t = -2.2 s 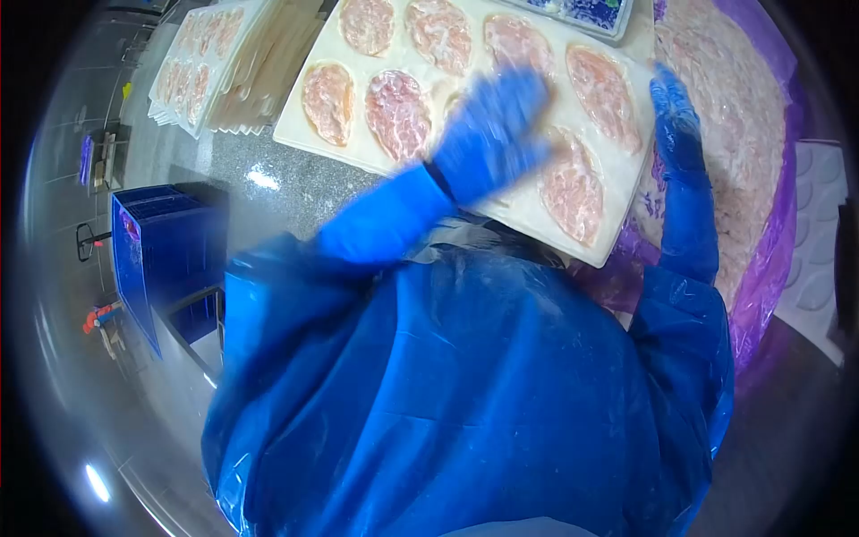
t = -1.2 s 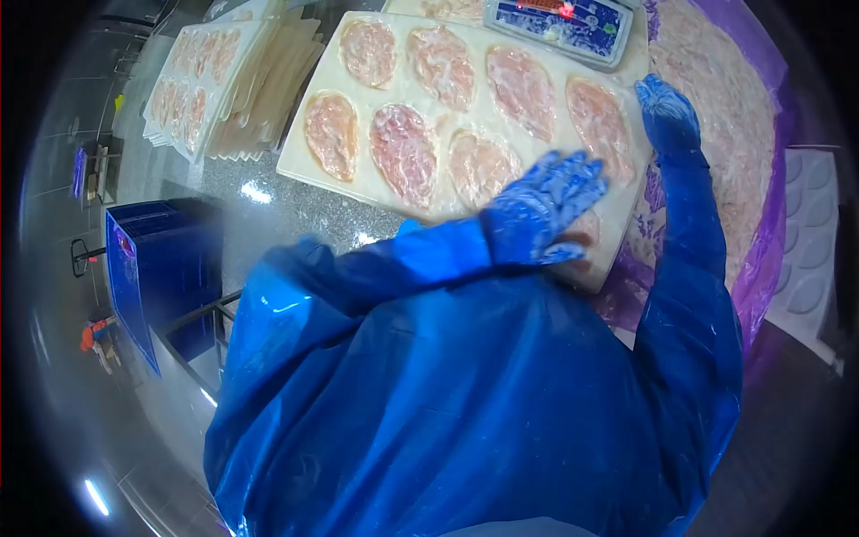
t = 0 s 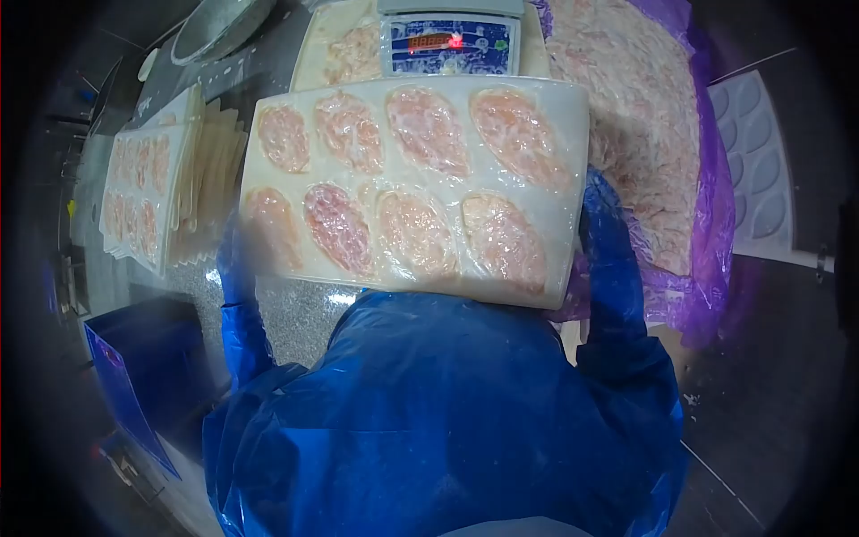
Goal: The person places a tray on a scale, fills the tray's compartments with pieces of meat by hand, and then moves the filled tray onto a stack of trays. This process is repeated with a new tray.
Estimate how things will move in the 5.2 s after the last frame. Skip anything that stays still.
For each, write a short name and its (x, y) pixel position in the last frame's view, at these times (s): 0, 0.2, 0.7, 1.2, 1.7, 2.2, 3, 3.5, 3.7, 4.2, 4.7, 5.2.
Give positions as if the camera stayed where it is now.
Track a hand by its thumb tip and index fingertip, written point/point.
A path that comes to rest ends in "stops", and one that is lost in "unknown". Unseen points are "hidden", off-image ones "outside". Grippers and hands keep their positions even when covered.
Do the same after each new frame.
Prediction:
white plastic tray filled with meat: (396, 181) (392, 182) (404, 117) outside outside (128, 141) (135, 183) stops
handful of raw meat pieces: hidden hidden hidden hidden hidden hidden hidden (646, 232) (646, 228) (614, 176) (418, 184) (403, 223)
left hand: (239, 230)/(235, 213) (237, 230)/(231, 213) (191, 207)/(215, 183) (230, 195)/(257, 166) (426, 40)/(453, 36) (122, 198)/(114, 183) (203, 82)/(210, 63) (641, 227)/(671, 200) (645, 232)/(665, 208) (609, 187)/(628, 142) (358, 229)/(365, 211) (350, 205)/(352, 189)
right hand: (579, 181)/(583, 163) (590, 174)/(594, 151) (593, 173)/(569, 157) (602, 53)/(573, 50) (571, 68)/(557, 53) (244, 186)/(250, 178) (619, 213)/(619, 199) (655, 258)/(677, 234) (648, 234)/(672, 218) (605, 187)/(654, 170) (412, 224)/(405, 207) (374, 214)/(372, 186)

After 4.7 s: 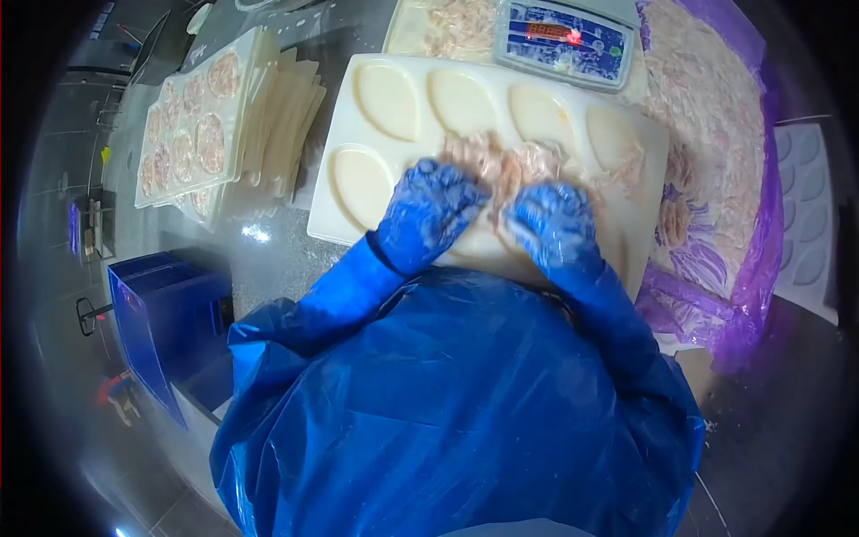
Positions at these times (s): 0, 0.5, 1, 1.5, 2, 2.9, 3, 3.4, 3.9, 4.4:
handful of raw meat pieces: (517, 172) (496, 208) stops
raw meat piece: hidden (479, 179) (393, 98) (395, 108) (385, 109) (385, 98) stops
raw meat piece: hidden hidden hidden hidden hidden (479, 181) (473, 181) (401, 177) (369, 194) (360, 191)
left hand: (472, 211)/(482, 193) (476, 186)/(479, 170) (344, 122)/(355, 114) (355, 101)/(370, 86) (358, 87)/(362, 71) (456, 181)/(455, 132) (462, 194)/(463, 155) (379, 193)/(389, 171) (348, 188)/(349, 166) (336, 201)/(347, 172)
right hand: (525, 215)/(524, 198) (492, 199)/(494, 169) (420, 67)/(416, 47) (440, 77)/(426, 74) (423, 132)/(406, 127) (474, 190)/(471, 163) (470, 193)/(461, 168) (402, 160)/(396, 129) (364, 208)/(363, 189) (373, 224)/(358, 196)

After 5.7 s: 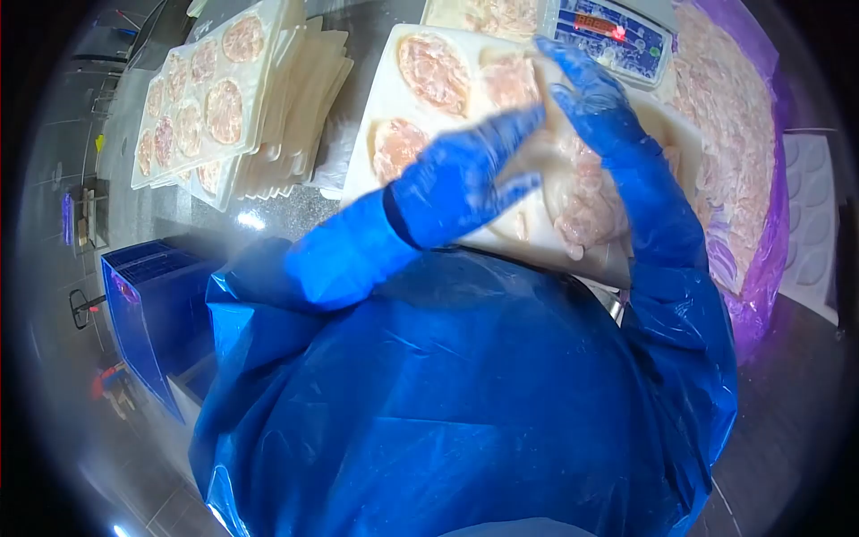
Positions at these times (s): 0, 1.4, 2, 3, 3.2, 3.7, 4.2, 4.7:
handful of raw meat pieces: (593, 201) (593, 201) (593, 201) (593, 201) (593, 201) (593, 201) (639, 217) (648, 224)
raw meat piece: hidden (597, 160) (601, 108) (603, 120) (593, 109) stops
left hand: (529, 179)/(539, 114) (584, 161)/(591, 138) (587, 102)/(595, 85) (584, 101)/(601, 68) (625, 152)/(632, 99) (644, 202)/(651, 159) (610, 195)/(627, 170) (648, 230)/(658, 216)
right hand: (556, 82)/(548, 50) (606, 161)/(610, 139) (631, 130)/(634, 109) (617, 179)/(610, 150) (672, 190)/(671, 168) (676, 180)/(680, 162) (704, 202)/(708, 189) (723, 220)/(739, 196)

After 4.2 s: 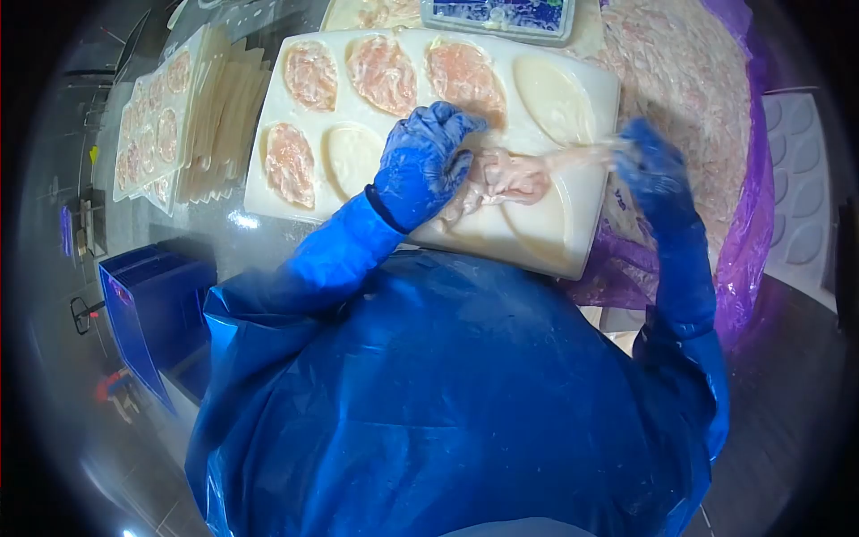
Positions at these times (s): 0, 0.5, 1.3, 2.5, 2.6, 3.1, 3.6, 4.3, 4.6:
handful of raw meat pieces: (507, 179) (498, 183) (471, 195) (471, 195) (471, 195) hidden hidden hidden hidden
raw meat piece: hidden hidden (578, 142) (540, 104) (540, 94) (551, 102) stops
raw meat piece: hidden hidden hidden hidden hidden (457, 202) (411, 146) (351, 176) (348, 163)
left hand: (471, 160)/(487, 128) (531, 194)/(541, 176) (566, 158)/(580, 124) (509, 106)/(538, 66) (495, 91)/(510, 41) (440, 213)/(440, 185) (379, 156)/(390, 130) (306, 172)/(330, 156) (326, 200)/(336, 157)
right hand: (620, 156)/(623, 138) (654, 177)/(673, 144) (577, 167)/(586, 129) (536, 151)/(549, 96) (539, 142)/(553, 85) (471, 198)/(468, 176) (421, 168)/(418, 143) (372, 202)/(354, 180) (371, 230)/(350, 201)

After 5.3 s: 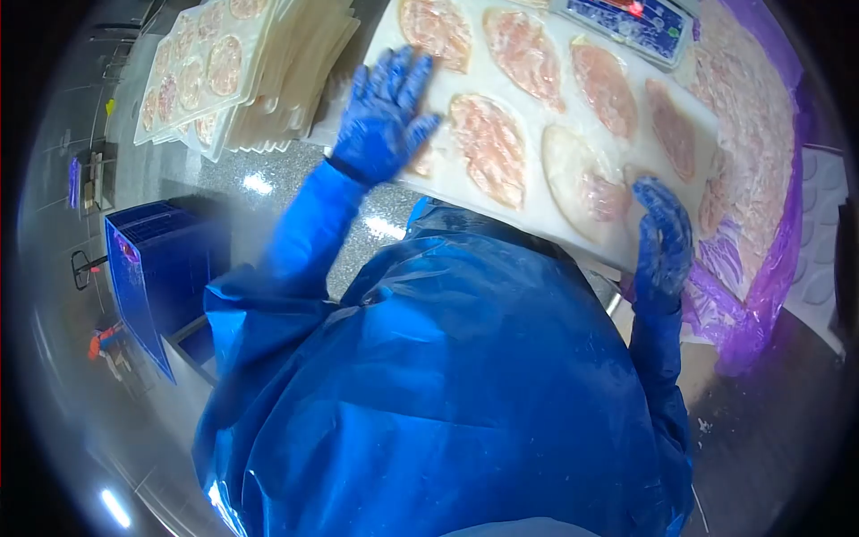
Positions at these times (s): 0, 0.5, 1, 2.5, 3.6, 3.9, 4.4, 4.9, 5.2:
raw meat piece: (605, 197) (609, 208) (639, 193) (556, 153) stops
raw meat piece: hidden hidden hidden hidden (641, 212) (657, 217) (673, 230) (673, 230) (670, 221)
left hand: (436, 113)/(431, 57) (601, 214)/(613, 188) (623, 188)/(633, 156) (610, 251)/(643, 202) (628, 224)/(652, 193) (664, 212)/(686, 178) (684, 214)/(708, 172) (681, 165)/(693, 143) (659, 219)/(670, 200)
right hand: (638, 220)/(635, 194) (626, 215)/(631, 193) (661, 206)/(669, 183) (702, 218)/(711, 208) (647, 261)/(651, 225) (664, 238)/(675, 198) (727, 228)/(734, 217) (725, 247)/(728, 242) (720, 234)/(727, 230)

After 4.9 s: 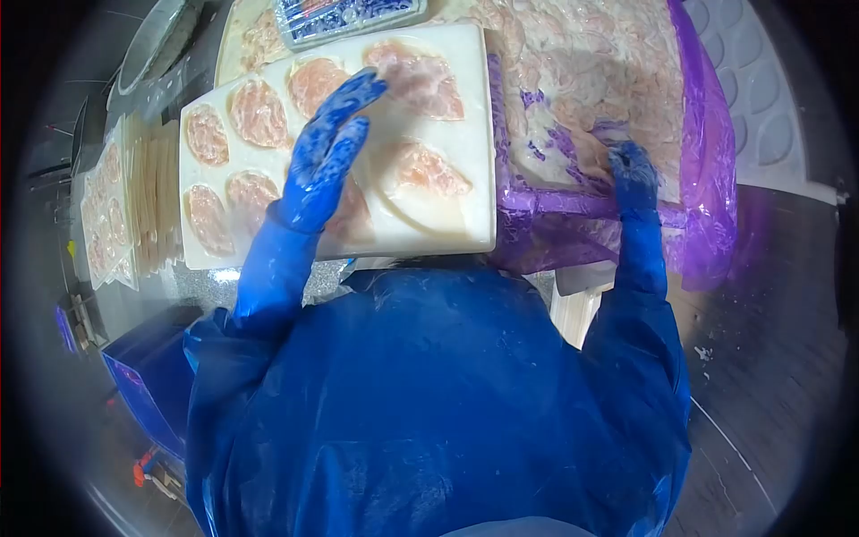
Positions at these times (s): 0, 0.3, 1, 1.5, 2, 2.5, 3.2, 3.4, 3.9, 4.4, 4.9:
raw meat piece: (429, 170) (434, 177) (438, 181) (408, 183) (406, 174) (406, 181) (391, 183) (396, 182) (408, 180) (413, 188) (386, 179)
left hand: (366, 123)/(380, 87) (407, 185)/(414, 156) (416, 178)/(417, 152) (301, 172)/(308, 153) (379, 182)/(380, 162) (337, 184)/(344, 167) (293, 172)/(294, 144) (317, 178)/(312, 148) (380, 227)/(399, 217) (388, 285)/(400, 266) (385, 248)/(373, 223)
right hand: (614, 154)/(617, 146) (597, 142)/(605, 134) (597, 117)/(595, 101) (474, 183)/(449, 175) (420, 234)/(396, 201) (427, 244)/(407, 210) (409, 254)/(386, 185) (382, 231)/(367, 171) (456, 255)/(437, 215) (468, 224)/(442, 213) (384, 265)/(366, 221)

